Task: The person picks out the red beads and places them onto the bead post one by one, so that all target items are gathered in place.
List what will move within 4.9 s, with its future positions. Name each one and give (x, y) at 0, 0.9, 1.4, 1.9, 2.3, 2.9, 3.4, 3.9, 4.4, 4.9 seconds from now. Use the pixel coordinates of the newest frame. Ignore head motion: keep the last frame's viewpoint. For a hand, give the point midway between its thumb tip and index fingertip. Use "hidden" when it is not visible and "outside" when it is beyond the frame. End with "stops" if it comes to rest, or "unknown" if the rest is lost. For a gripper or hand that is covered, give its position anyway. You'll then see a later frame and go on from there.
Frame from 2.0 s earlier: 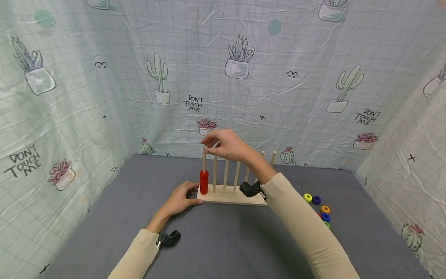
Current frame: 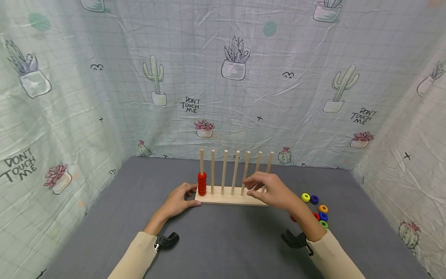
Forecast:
red bead: (293, 218) (293, 218) (293, 218) (295, 215) (295, 215) (295, 213) (294, 211) (291, 209) (286, 209) (279, 207)
right hand: (244, 190) (270, 199) (290, 202) (293, 212) (293, 217) (294, 217) (292, 212) (288, 210) (283, 210) (276, 208)

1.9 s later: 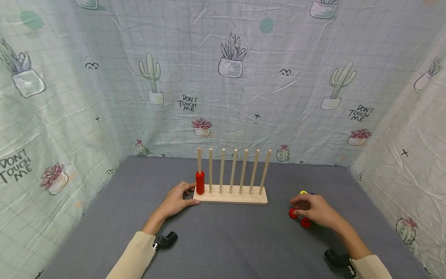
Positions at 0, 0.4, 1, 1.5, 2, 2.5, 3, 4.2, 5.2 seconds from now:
red bead: (293, 213) (293, 213) (293, 211) (292, 209) (289, 207) (284, 207) (277, 205) (258, 197) (243, 191)
right hand: (291, 210) (292, 215) (292, 214) (290, 210) (286, 208) (282, 208) (274, 205) (256, 199) (241, 193)

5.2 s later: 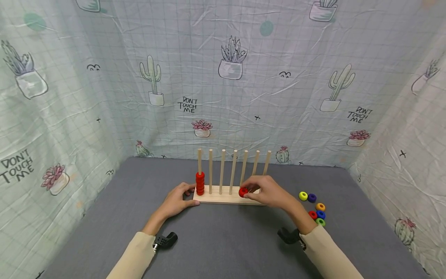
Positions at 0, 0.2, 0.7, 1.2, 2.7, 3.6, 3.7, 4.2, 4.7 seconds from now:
red bead: (243, 191) (240, 190) (234, 186) (230, 183) (218, 168) (213, 159) (212, 158) (208, 153) (205, 148)
right hand: (241, 193) (238, 192) (232, 188) (228, 184) (215, 171) (211, 160) (210, 158) (206, 153) (202, 149)

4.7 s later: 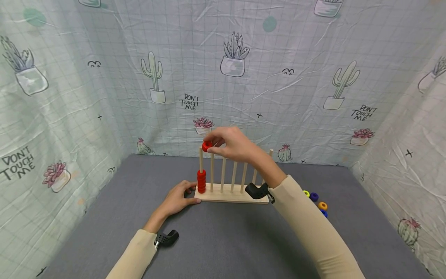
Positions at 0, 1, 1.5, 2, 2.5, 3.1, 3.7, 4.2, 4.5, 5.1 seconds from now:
red bead: (206, 146) (201, 144) (202, 144) (201, 145) (201, 146) (201, 147) (201, 148) (201, 168) stops
right hand: (204, 147) (199, 145) (198, 145) (198, 147) (198, 147) (198, 148) (198, 148) (200, 148) (205, 146) (216, 158)

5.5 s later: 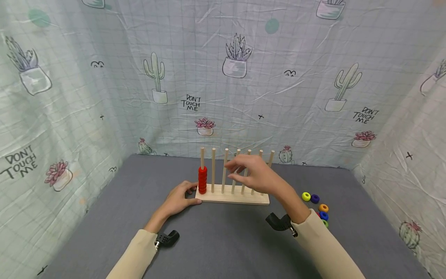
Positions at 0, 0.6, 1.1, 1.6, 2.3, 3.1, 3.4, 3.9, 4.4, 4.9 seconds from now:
right hand: (226, 175) (241, 194) (252, 201) (264, 201) (285, 203) (322, 206) (325, 209) (318, 212) (312, 216) (311, 215)

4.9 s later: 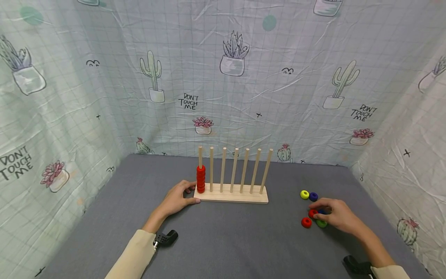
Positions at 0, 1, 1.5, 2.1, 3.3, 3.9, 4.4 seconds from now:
red bead: (313, 214) (311, 207) (305, 204) (292, 200) (265, 189) (256, 184) (244, 176)
right hand: (310, 213) (308, 208) (303, 205) (290, 202) (262, 190) (253, 185) (241, 178)

